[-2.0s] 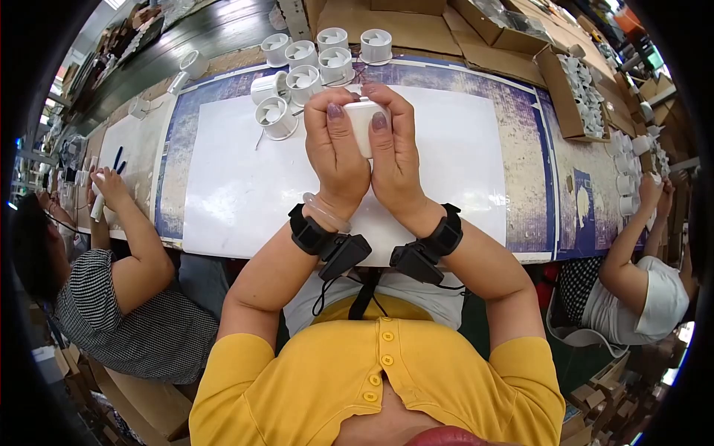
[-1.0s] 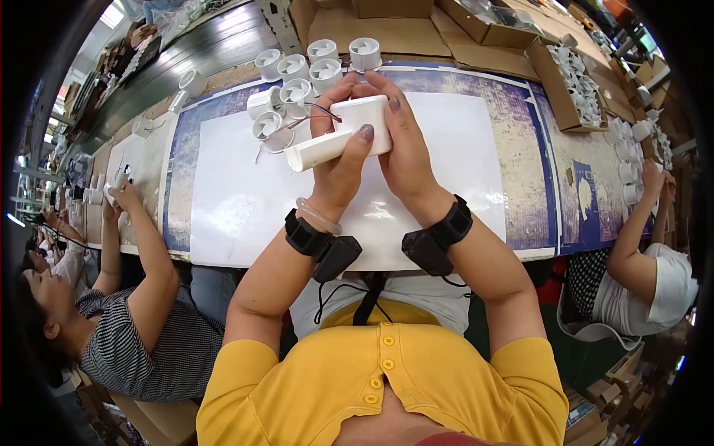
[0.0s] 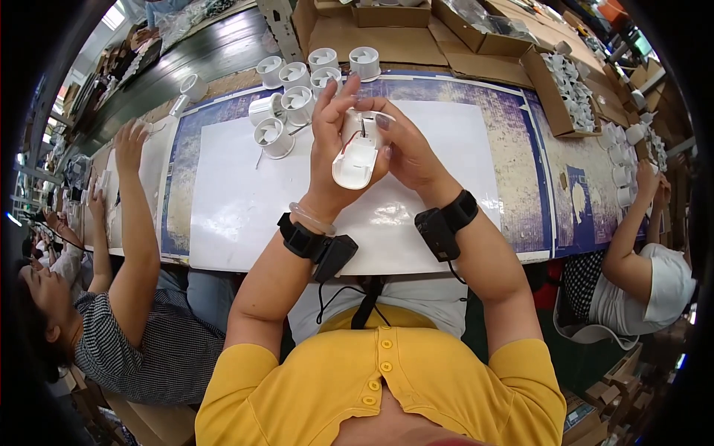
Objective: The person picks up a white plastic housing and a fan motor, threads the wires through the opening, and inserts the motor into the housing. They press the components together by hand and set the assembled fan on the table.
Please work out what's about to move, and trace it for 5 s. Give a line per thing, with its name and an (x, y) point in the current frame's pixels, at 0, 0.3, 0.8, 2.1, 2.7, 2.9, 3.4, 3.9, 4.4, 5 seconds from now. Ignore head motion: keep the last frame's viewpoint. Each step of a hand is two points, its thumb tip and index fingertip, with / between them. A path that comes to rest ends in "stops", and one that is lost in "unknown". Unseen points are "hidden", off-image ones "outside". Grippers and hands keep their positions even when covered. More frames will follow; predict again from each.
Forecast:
white plastic fan housing with handle: (360, 147) (373, 144) (392, 130) (167, 168) stops
round white fan motor with wires: (264, 109) (264, 109) (264, 109) (257, 109) (245, 113) (256, 106) (273, 96) (279, 93) (283, 91) (271, 96)
left hand: (382, 143)/(356, 100) (402, 155)/(365, 88) (391, 160)/(375, 119) (266, 98)/(250, 87) (264, 128)/(223, 98) (287, 134)/(241, 98) (300, 128)/(256, 94) (305, 127)/(265, 93) (305, 128)/(267, 91) (290, 125)/(257, 92)
right hand: (382, 113)/(360, 103) (388, 129)/(375, 99) (398, 120)/(399, 91) (380, 115)/(369, 108) (375, 123)/(369, 117) (372, 130)/(366, 122) (366, 157)/(363, 149) (365, 172)/(361, 166) (366, 174)/(362, 167) (364, 150)/(363, 141)

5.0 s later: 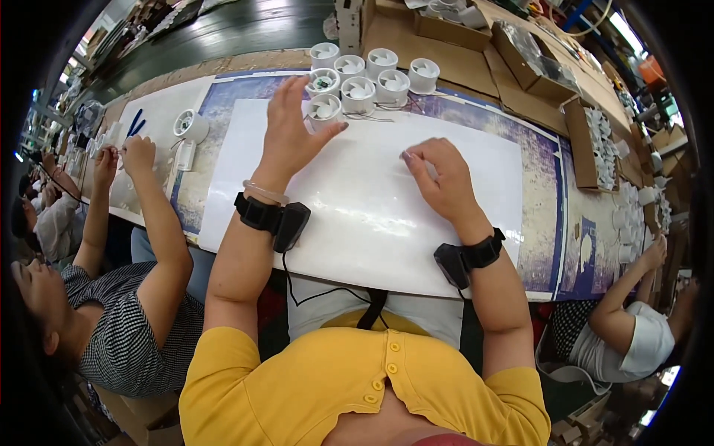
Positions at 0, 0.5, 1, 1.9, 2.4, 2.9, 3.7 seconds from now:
left hand: (334, 119)/(307, 76) (433, 203)/(429, 169) (427, 221)/(436, 197) (430, 215)/(439, 201) (429, 214)/(433, 201) (429, 219)/(445, 189) (427, 235)/(445, 213)
right hand: (407, 163)/(407, 154) (401, 151)/(439, 107) (384, 201)/(380, 167) (380, 185)/(377, 155) (377, 200)/(371, 163) (380, 195)/(371, 151) (378, 210)/(377, 175)

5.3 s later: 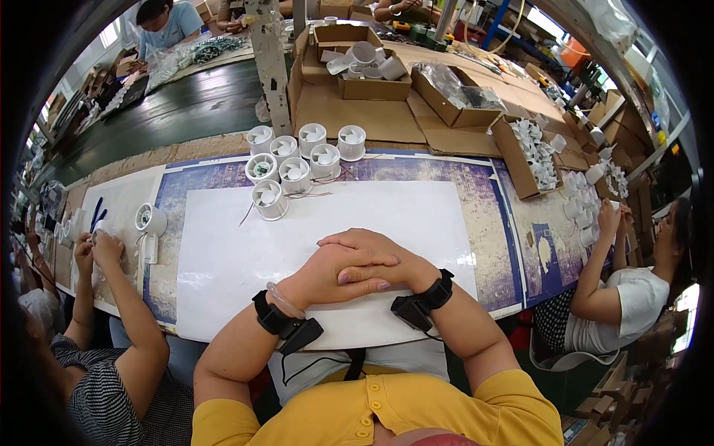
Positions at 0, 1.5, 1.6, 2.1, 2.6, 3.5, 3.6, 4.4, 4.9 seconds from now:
left hand: (384, 290)/(396, 264) (384, 291)/(396, 265) (385, 291)/(398, 265) (385, 292)/(398, 266) (382, 297)/(397, 267) (379, 306)/(396, 270) (380, 306)/(397, 270) (386, 294)/(402, 265) (385, 293)/(402, 265)

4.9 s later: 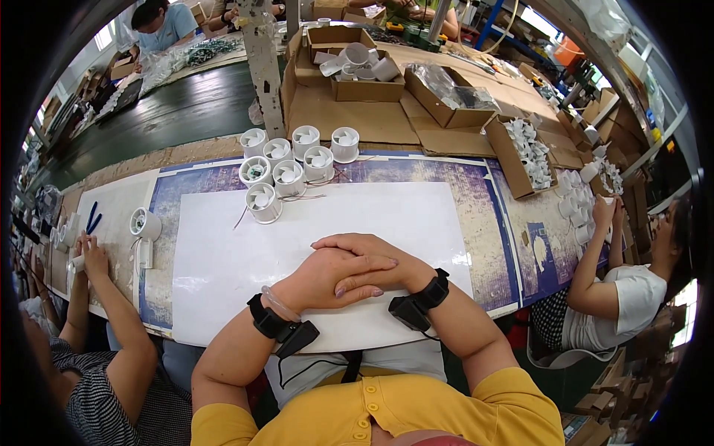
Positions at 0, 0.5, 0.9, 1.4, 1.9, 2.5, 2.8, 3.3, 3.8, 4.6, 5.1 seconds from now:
left hand: (381, 295)/(398, 266) (378, 294)/(396, 265) (375, 293)/(394, 267) (374, 290)/(394, 271) (376, 284)/(388, 272) (379, 275)/(381, 254) (378, 274)/(380, 261) (385, 280)/(387, 258) (385, 280)/(384, 259) (381, 287)/(375, 267) (381, 286)/(380, 266)

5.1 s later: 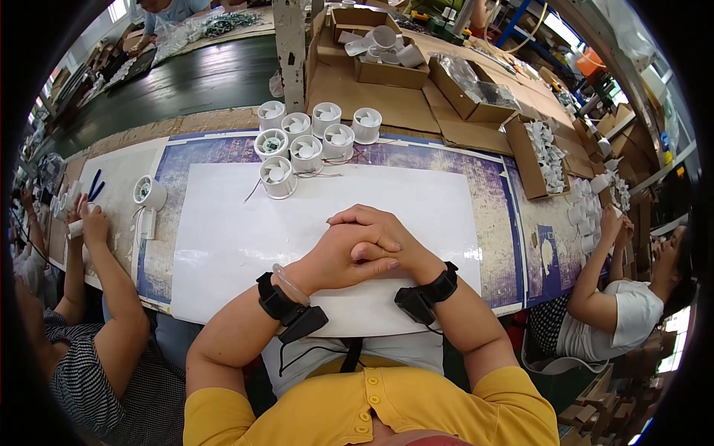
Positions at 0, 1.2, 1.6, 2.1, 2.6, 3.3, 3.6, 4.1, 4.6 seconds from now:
left hand: (393, 273)/(394, 253) (406, 266)/(408, 243) (405, 264)/(404, 246) (402, 244)/(396, 222) (290, 257)/(294, 251) (275, 309)/(274, 303) (220, 371)/(213, 368) outside outside
right hand: (349, 253)/(334, 222) (374, 241)/(351, 217) (370, 246)/(358, 187) (378, 214)/(362, 198) (361, 216)/(363, 223) (355, 212)/(359, 216) (354, 201)/(359, 208) (356, 192)/(363, 199) (333, 203)/(338, 203)

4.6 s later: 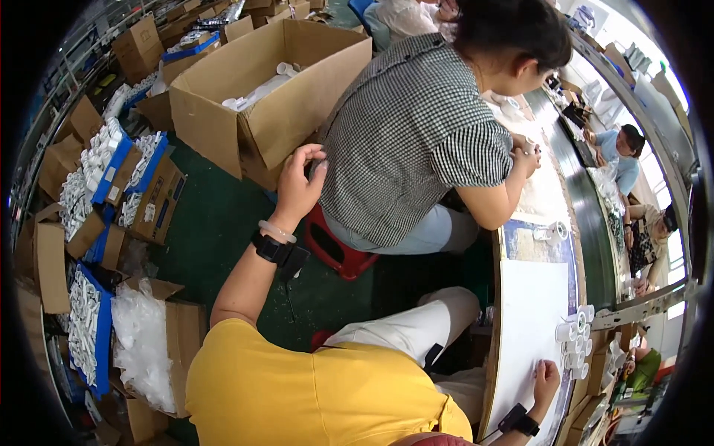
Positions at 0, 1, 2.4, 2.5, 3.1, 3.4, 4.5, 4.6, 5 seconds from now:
left hand: (325, 165)/(321, 149) (570, 289)/(574, 289) (578, 345)/(577, 353) (580, 341)/(578, 350) (583, 329)/(583, 341) (583, 348)/(579, 361) (566, 335)/(580, 312) (562, 336)/(577, 309) (559, 340)/(576, 306)
right hand: (542, 363)/(540, 366) (536, 376)/(533, 375) (559, 387)/(546, 386) (558, 384)/(544, 385) (563, 397)/(556, 399) (563, 399)/(559, 399) (558, 393)/(550, 391) stops

